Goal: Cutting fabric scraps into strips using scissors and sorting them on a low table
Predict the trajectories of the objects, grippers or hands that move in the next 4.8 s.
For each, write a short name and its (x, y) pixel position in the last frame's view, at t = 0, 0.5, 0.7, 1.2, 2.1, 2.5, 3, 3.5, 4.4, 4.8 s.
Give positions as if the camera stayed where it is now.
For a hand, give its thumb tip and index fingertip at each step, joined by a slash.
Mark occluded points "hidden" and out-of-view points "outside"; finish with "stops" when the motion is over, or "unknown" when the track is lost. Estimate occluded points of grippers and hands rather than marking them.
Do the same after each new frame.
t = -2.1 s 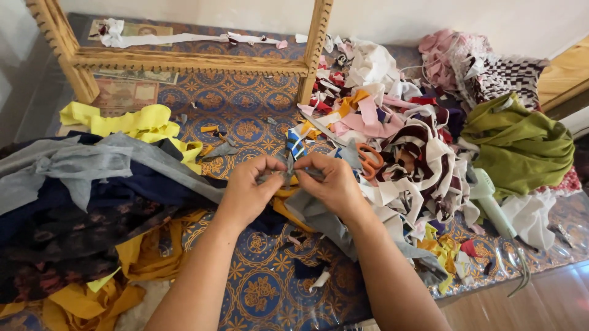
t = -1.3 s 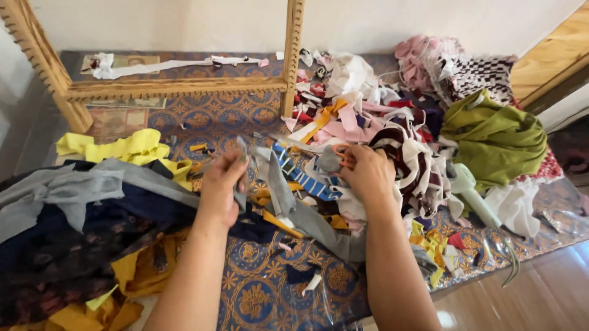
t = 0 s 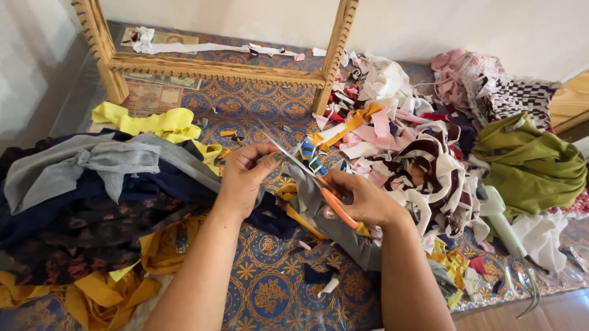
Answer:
orange-handled scissors: (316, 181) (314, 182) (315, 183) (342, 153) (301, 162) (302, 167) (349, 154) (341, 147) stops
long plain grey fabric strip: (300, 184) (301, 185) (302, 187) (302, 187) (292, 181) (291, 179) (293, 177) (289, 118) (330, 180) (144, 97)
left hand: (281, 156)/(280, 153) (285, 158)/(282, 155) (286, 160)/(283, 156) (277, 158)/(282, 140) (275, 151)/(268, 156) (271, 151)/(265, 154) (272, 153)/(268, 144) (234, 53)/(227, 48) (326, 184)/(321, 167) (122, 76)/(128, 65)
right hand: (321, 216)/(324, 195) (318, 223)/(319, 199) (320, 222)/(320, 203) (330, 175)/(322, 166) (307, 200)/(319, 167) (303, 202)/(323, 185) (358, 170)/(370, 164) (333, 210)/(329, 194) (336, 187)/(338, 174) (358, 169)/(349, 169)

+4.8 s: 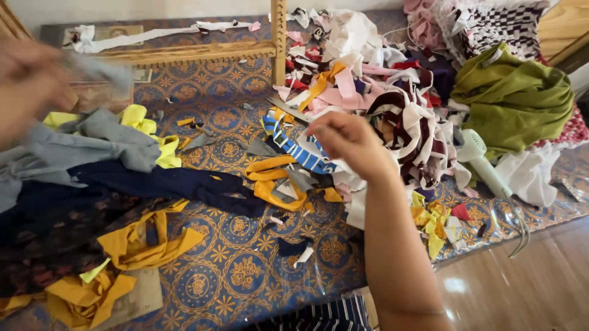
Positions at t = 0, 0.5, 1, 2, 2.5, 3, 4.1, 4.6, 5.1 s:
orange-handled scissors: (299, 114) (299, 114) (299, 114) (318, 128) (295, 145) (263, 168) (261, 173) (267, 170) (263, 180)
long plain grey fabric strip: (92, 92) (276, 147) (292, 161) (263, 164) (223, 156) (203, 156) (189, 158) (190, 162) (190, 153)
left hand: (60, 72)/(64, 59) (238, 194)/(252, 181) (291, 158)/(290, 144) (250, 140)/(247, 135) (203, 127)/(203, 118) (185, 122)/(183, 116) (164, 121)/(165, 117) (170, 120)/(164, 123) (158, 120)/(161, 121)
right hand: (317, 134)/(308, 136) (307, 118)/(269, 117) (295, 134)/(282, 109) (328, 141)/(339, 131) (286, 160)/(288, 142) (278, 192)/(273, 182) (284, 195)/(279, 194) (285, 190)/(282, 189) (285, 202)/(278, 198)

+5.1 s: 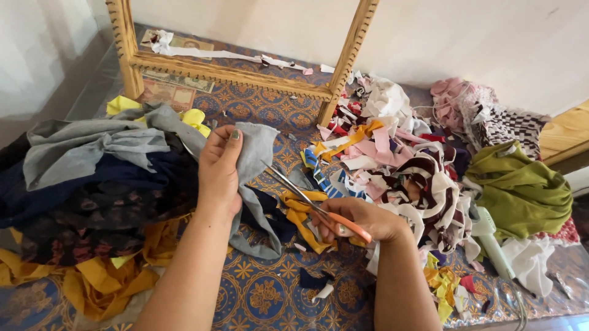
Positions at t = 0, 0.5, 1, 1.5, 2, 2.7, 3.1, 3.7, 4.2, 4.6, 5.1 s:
orange-handled scissors: (313, 205) (309, 197) (309, 195) (313, 189) (317, 190) (315, 190) (329, 170) (330, 152) (335, 166) stops
long plain grey fabric strip: (253, 165) (266, 173) (265, 173) (267, 177) (273, 185) (277, 191) (282, 192) (304, 195) (292, 207) (288, 212) (284, 207)
bundle of maroon and white strips: (427, 191) (427, 191) (427, 191) (427, 191) (427, 191) (427, 191) (427, 191) (427, 191) (427, 191) (464, 172) (378, 152)
left hand: (236, 130)/(236, 133) (255, 139)/(255, 142) (248, 132)/(257, 143) (269, 144)/(268, 135) (286, 154)/(279, 158) (299, 172)/(290, 174) (303, 174)/(296, 175) (312, 192)/(312, 181) (302, 170)/(308, 166) (297, 172)/(303, 169) (291, 165)/(294, 164)
right hand: (334, 229)/(316, 225) (326, 220)/(311, 216) (323, 216)/(311, 213) (327, 210)/(320, 212) (332, 211)/(317, 211) (329, 215)/(316, 208) (332, 192)/(327, 190) (345, 172)/(342, 162) (386, 156)/(416, 137) (508, 181)/(537, 160) (396, 166)/(431, 139)

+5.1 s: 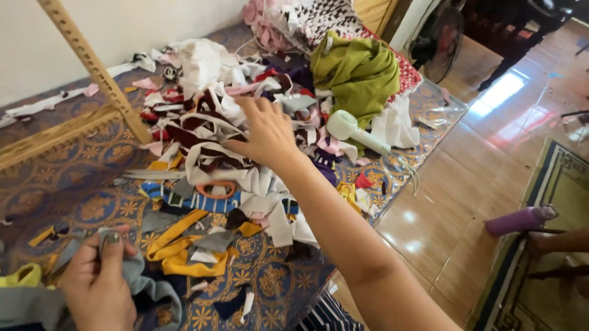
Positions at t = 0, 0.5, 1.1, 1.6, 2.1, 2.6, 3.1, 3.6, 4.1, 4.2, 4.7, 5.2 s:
orange-handled scissors: (191, 182) (191, 182) (191, 182) (191, 182) (191, 182) (191, 182) (191, 182) (192, 180) (203, 172) (203, 167) (195, 166) (194, 164)
long plain grey fabric strip: (147, 280) (145, 281) (136, 278) (159, 305) (157, 328) (142, 312) (149, 313) (130, 329) (140, 330) outside outside outside
grey strip with white lettering: (296, 103) (296, 103) (271, 116) (211, 94) (112, 268) (167, 281) (168, 274) (149, 290) (149, 285) (146, 286) (146, 287) (147, 296)
blue striped fabric scrap: (198, 200) (198, 200) (198, 200) (198, 200) (198, 200) (198, 200) (198, 200) (198, 200) (191, 195) (187, 193) (194, 197) (184, 196)
left hand: (116, 238)/(121, 231) (122, 241)/(126, 233) (104, 245)/(110, 241) (149, 252)/(156, 241) (78, 262)/(70, 257) (134, 247)/(119, 244) (115, 241)/(110, 240) (71, 250)/(55, 253) (82, 243)/(69, 253) (83, 245)/(73, 252) (62, 251)/(59, 261) (57, 248)/(54, 268)
right hand: (230, 147)/(238, 99) (302, 128)/(290, 117) (296, 112)/(290, 103) (181, 81)/(174, 70) (171, 288)/(182, 281) (166, 234)/(158, 230) (175, 254)/(164, 237) (209, 208)/(210, 202) (222, 192)/(224, 169) (222, 181)/(225, 165) (215, 186)/(215, 167) (199, 189)/(208, 169)

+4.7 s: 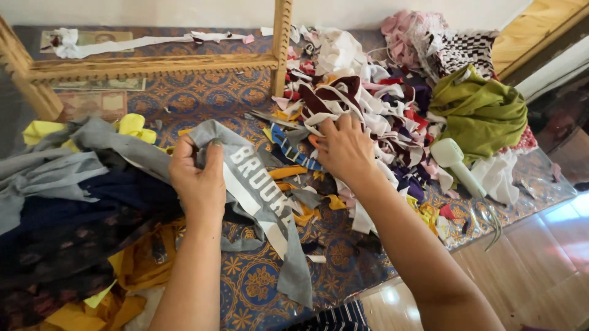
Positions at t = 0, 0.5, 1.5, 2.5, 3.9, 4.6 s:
orange-handled scissors: (299, 129) (301, 126) (363, 79) (359, 71) (263, 148) (315, 120)
long plain grey fabric strip: (239, 230) (237, 231) (234, 237) (226, 239) (237, 233) (235, 235)
grey strip with white lettering: (265, 198) (267, 204) (256, 205) (257, 210) (269, 216) (270, 213)
bundle of maroon and white strips: (339, 109) (339, 109) (339, 111) (315, 126) (331, 125) (331, 125)
blue striped fabric scrap: (294, 152) (290, 147) (296, 159) (255, 147) stops
left hand: (222, 140)/(218, 145) (225, 135)/(216, 148) (212, 142)/(218, 140) (226, 146)/(235, 140) (250, 151)/(251, 155) (272, 172)/(259, 154)
right hand: (321, 150)/(328, 136) (312, 146)/(322, 134) (367, 115)/(362, 107) (343, 104)/(329, 100) (266, 189)/(265, 181) (276, 161)/(287, 143)

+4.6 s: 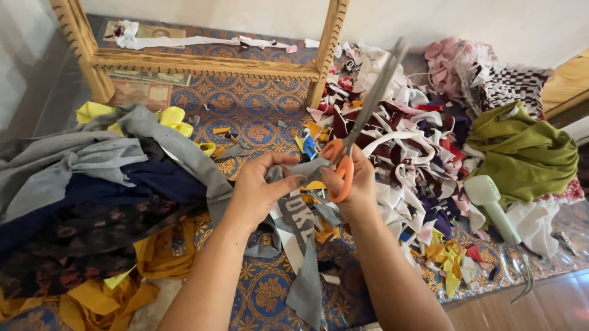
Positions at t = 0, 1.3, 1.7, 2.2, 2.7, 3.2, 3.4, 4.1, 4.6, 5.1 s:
orange-handled scissors: (353, 136) (308, 178) (299, 186) (302, 189) (304, 192) (304, 187) (305, 189) (333, 138) (351, 149) (351, 149)
long plain grey fabric strip: (263, 237) (242, 243) (244, 249) (241, 248) (242, 246) (246, 248) (244, 248) (250, 246) (255, 241) (263, 244)
grey strip with white lettering: (299, 221) (266, 199) (268, 207) (264, 203) (270, 204) (280, 206) (277, 204) (285, 214) (299, 229) (294, 213)
left hand: (308, 181)/(296, 162) (213, 139)/(214, 128) (234, 143)/(241, 131) (225, 134)/(213, 125) (248, 151)/(245, 144) (271, 161)/(266, 159) (266, 155)/(262, 155) (293, 178)/(289, 169) (307, 196)/(302, 179) (293, 169)/(293, 161)
right hand: (313, 171)/(325, 155) (305, 199)/(304, 200) (304, 214)/(302, 211) (311, 211)/(318, 220) (329, 215)/(318, 229) (341, 211)/(314, 229) (334, 207)/(321, 228) (332, 172)/(336, 165) (301, 188)/(299, 166) (328, 161)/(330, 149)

